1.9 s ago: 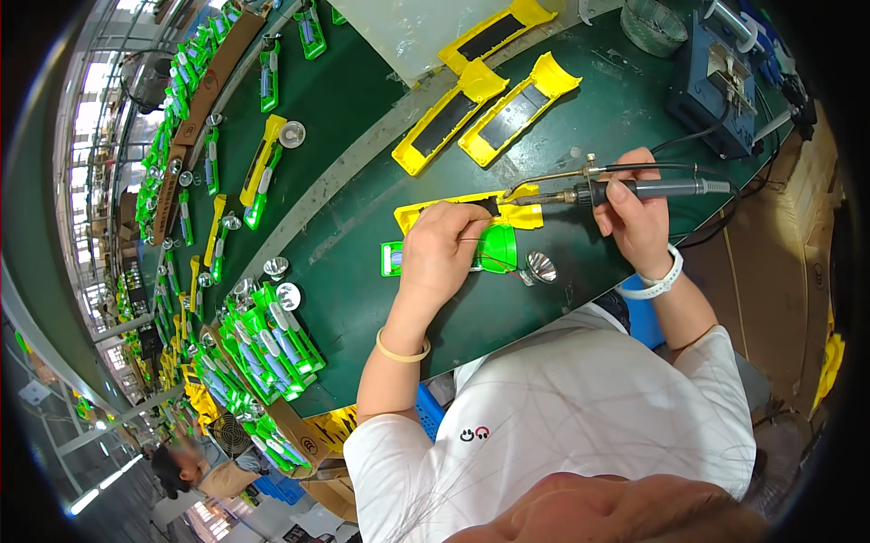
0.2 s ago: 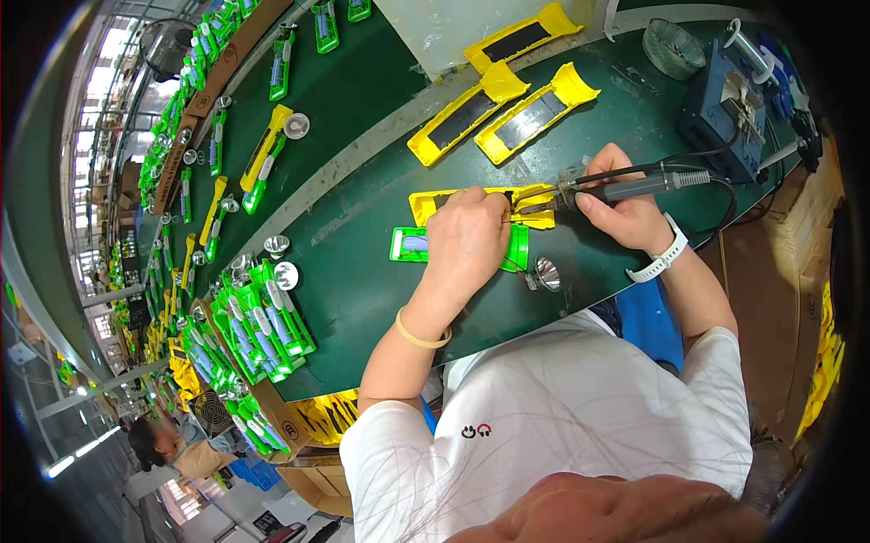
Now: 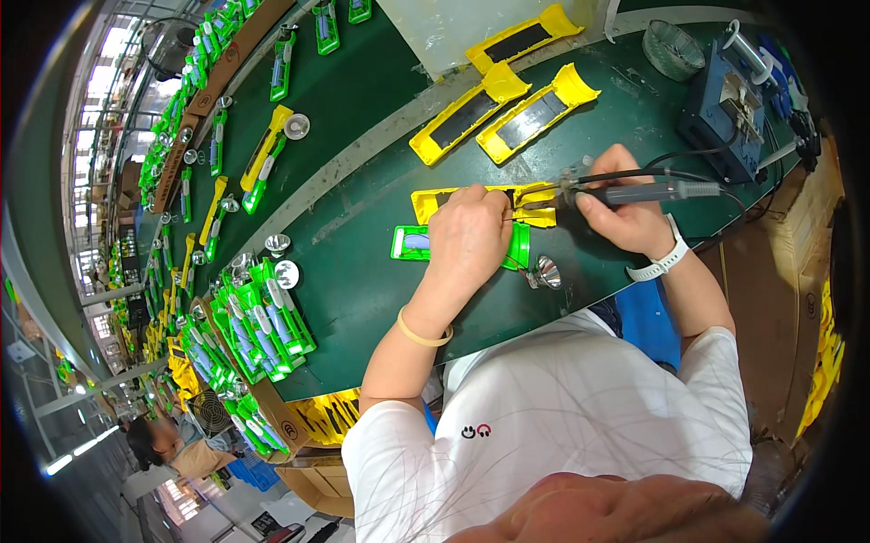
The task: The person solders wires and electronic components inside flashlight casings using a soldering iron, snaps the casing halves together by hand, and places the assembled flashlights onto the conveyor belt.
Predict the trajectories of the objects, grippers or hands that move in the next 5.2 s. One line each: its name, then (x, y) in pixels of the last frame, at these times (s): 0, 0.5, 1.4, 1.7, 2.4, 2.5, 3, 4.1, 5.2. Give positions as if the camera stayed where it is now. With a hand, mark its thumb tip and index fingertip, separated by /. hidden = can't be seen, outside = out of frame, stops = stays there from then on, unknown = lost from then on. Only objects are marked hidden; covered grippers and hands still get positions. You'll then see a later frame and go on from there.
soldering iron: (621, 194) (601, 175) (599, 180) (571, 200) (543, 204) (558, 200) (648, 108) (621, 148) (596, 169)
yellow casing half: (485, 205) (478, 210) (485, 206) (459, 205) (448, 210) (450, 212) (457, 223) (324, 81) (286, 121)
green casing half with battery and reflector: (461, 244) (461, 244) (461, 244) (461, 244) (461, 244) (461, 244) (461, 244) (330, 113) (288, 149)
yellow casing half: (536, 115) (536, 115) (536, 115) (536, 115) (536, 115) (536, 115) (517, 146) (512, 163) (434, 201)
green casing half with battery and reflector: (326, 27) (326, 27) (326, 27) (326, 27) (326, 27) (326, 27) (326, 27) (326, 27) (417, 251)
left hand: (501, 214)/(500, 213) (504, 214)/(502, 211) (462, 240)/(447, 219) (424, 217)/(424, 211) (429, 222)/(432, 216) (429, 221)/(432, 215) (430, 220)/(430, 217) (330, 127)/(316, 108) (409, 273)/(399, 230)
right hand: (584, 202)/(601, 187) (573, 175)/(581, 159) (580, 174)/(588, 162) (531, 205)/(546, 185) (510, 214)/(524, 195) (533, 200)/(549, 179) (641, 96)/(623, 88) (613, 136)/(602, 129) (587, 158)/(574, 151)

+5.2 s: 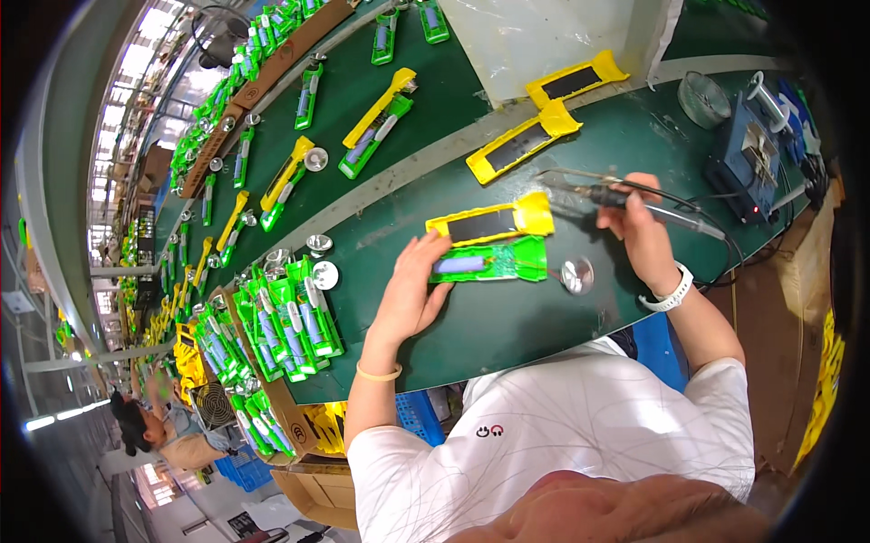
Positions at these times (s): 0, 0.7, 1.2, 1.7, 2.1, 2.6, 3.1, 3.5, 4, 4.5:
soldering iron: (636, 206) (607, 259) (606, 260) (613, 256) (614, 258) (607, 262) (613, 257) (627, 252) (665, 216) (633, 216)
left hand: (454, 288)/(453, 245) (487, 273)/(484, 265) (486, 274)/(485, 265) (470, 280)/(456, 263) (484, 279)/(488, 267) (485, 280)/(493, 272) (487, 278)/(494, 272) (487, 276)/(491, 262) (498, 212)/(495, 205) (507, 241)/(504, 235)
right hand: (631, 196)/(618, 189) (577, 259)/(588, 247) (572, 264)/(583, 251) (592, 255)/(596, 244) (589, 256)/(600, 247) (577, 267)/(589, 255) (586, 258)/(597, 248) (616, 245)/(621, 235) (670, 207)/(662, 203) (623, 208)/(626, 201)

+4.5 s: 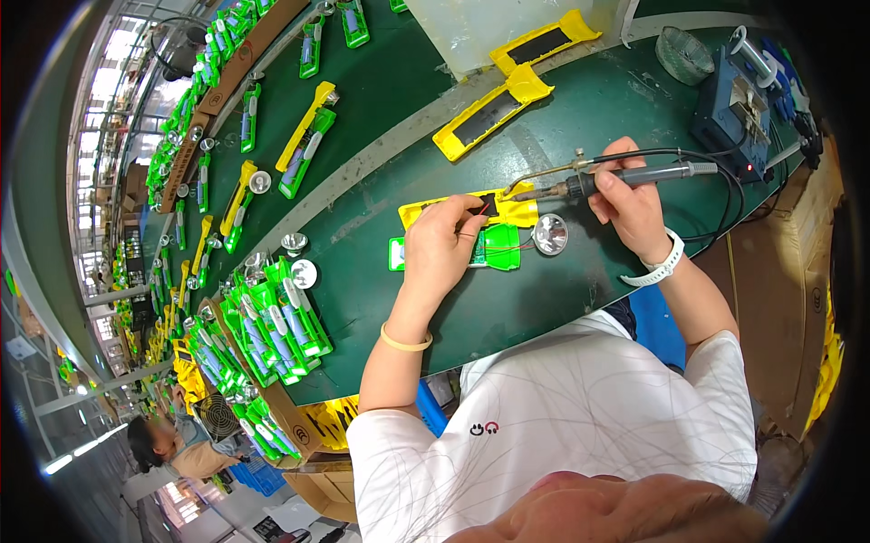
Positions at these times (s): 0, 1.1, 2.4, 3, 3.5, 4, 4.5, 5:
soldering iron: (614, 179) (577, 164) (602, 196) (559, 215) (542, 224) (590, 178) (596, 94) (640, 141)
yellow casing half: (470, 210) (471, 214) (494, 230) (468, 229) (466, 231) (479, 233) (487, 232) (486, 235)
yellow casing half: (491, 114) (491, 114) (491, 114) (491, 114) (491, 114) (491, 114) (475, 132) (519, 156)
left hand: (481, 218)/(477, 211) (477, 223)/(478, 217) (476, 257)/(464, 241) (432, 240)/(433, 231) (431, 245)/(434, 236) (431, 245)/(434, 238) (430, 242)/(434, 234) (427, 233)/(427, 216)
right hand: (602, 171)/(606, 164) (559, 163)/(560, 148) (579, 193)/(579, 178) (527, 223)/(541, 203) (511, 236)/(522, 218) (555, 172)/(561, 161) (585, 82)/(569, 74) (634, 128)/(617, 116)

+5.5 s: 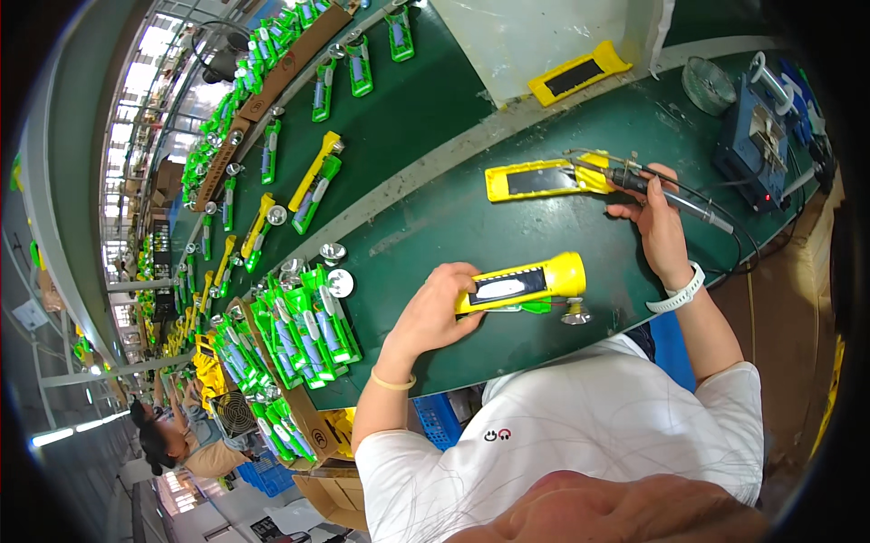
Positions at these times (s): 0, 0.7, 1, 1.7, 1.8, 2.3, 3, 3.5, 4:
soldering iron: (652, 190) (639, 207) (641, 207) (691, 230) (688, 247) (660, 276) stops
yellow casing half: (518, 285) (394, 110) stops
green casing half with battery and reflector: (511, 304) (394, 134) stops
yellow casing half: (546, 178) (541, 198) (545, 197) (535, 219) stops
green casing half with battery and reflector: (359, 68) (352, 61) (394, 84) (551, 267) (556, 269) (557, 266) (551, 267) stops
left hand: (479, 312)/(470, 286) (375, 84)/(340, 83) (391, 142)/(370, 119) (509, 280)/(509, 249) (536, 280)/(541, 261) (539, 279)/(540, 272) (537, 280)/(541, 273) (528, 305)/(523, 296) (534, 288)/(550, 277)
right hand: (657, 181)/(641, 167) (638, 208)/(628, 196) (638, 204)/(627, 192) (697, 227)/(689, 212) (687, 240)/(683, 227) (636, 274)/(648, 262) (641, 273)/(654, 259) (648, 275)/(661, 260) (640, 284)/(652, 268)

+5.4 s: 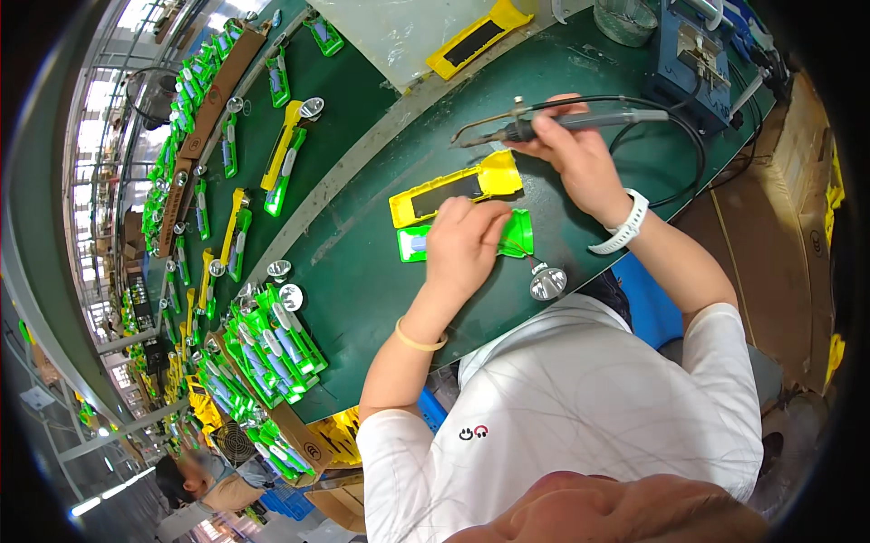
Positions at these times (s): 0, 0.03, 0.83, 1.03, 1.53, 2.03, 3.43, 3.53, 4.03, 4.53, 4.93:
soldering iron: (564, 125) (559, 125) (571, 186) (568, 190) (576, 172) (550, 173) (555, 171) (545, 181) (526, 169) (507, 197) (503, 207)
yellow casing half: (455, 190) (456, 190) (453, 220) (452, 220) (453, 216) (458, 220) (454, 216) (452, 216) (452, 215) (454, 205) (454, 212)
green casing half with battery and reflector: (465, 239) (460, 240) (433, 251) stops
left hand: (502, 223)/(498, 214) (495, 225)/(492, 215) (456, 229)/(457, 224) (457, 227)/(457, 221) (459, 224)/(456, 220) (465, 226)/(459, 223) (411, 237)/(409, 229) (419, 244)/(419, 231) (424, 226)/(408, 200) (401, 220)/(398, 213) (407, 221)/(405, 215)
right hand: (552, 123)/(549, 112) (541, 126)/(539, 114) (544, 197)/(555, 178) (536, 202)/(546, 186) (559, 172)/(563, 157) (524, 177)/(528, 158) (527, 175)/(538, 156) (513, 189)/(526, 168) (502, 170)/(514, 151) (480, 203)/(499, 189) (475, 215)/(492, 200)

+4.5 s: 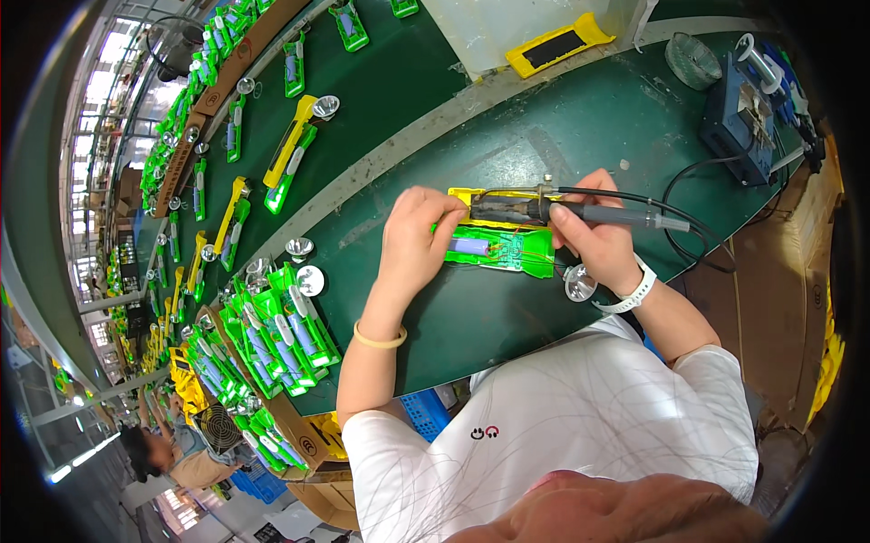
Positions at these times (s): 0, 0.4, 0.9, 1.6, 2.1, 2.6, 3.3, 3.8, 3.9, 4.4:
soldering iron: (582, 213) (570, 222) (567, 214) (599, 99) (595, 52) (649, 124) (573, 210) (566, 224) stops
yellow casing half: (557, 48) (557, 48) (557, 48) (536, 72) (518, 99) (521, 132) stops
right hand: (556, 214)/(573, 204) (541, 224)/(558, 213) (539, 217)/(555, 206) (574, 95)/(585, 92) (601, 42)/(580, 34) (645, 110)/(631, 101) (542, 212)/(559, 198) (534, 228)/(551, 211) stops

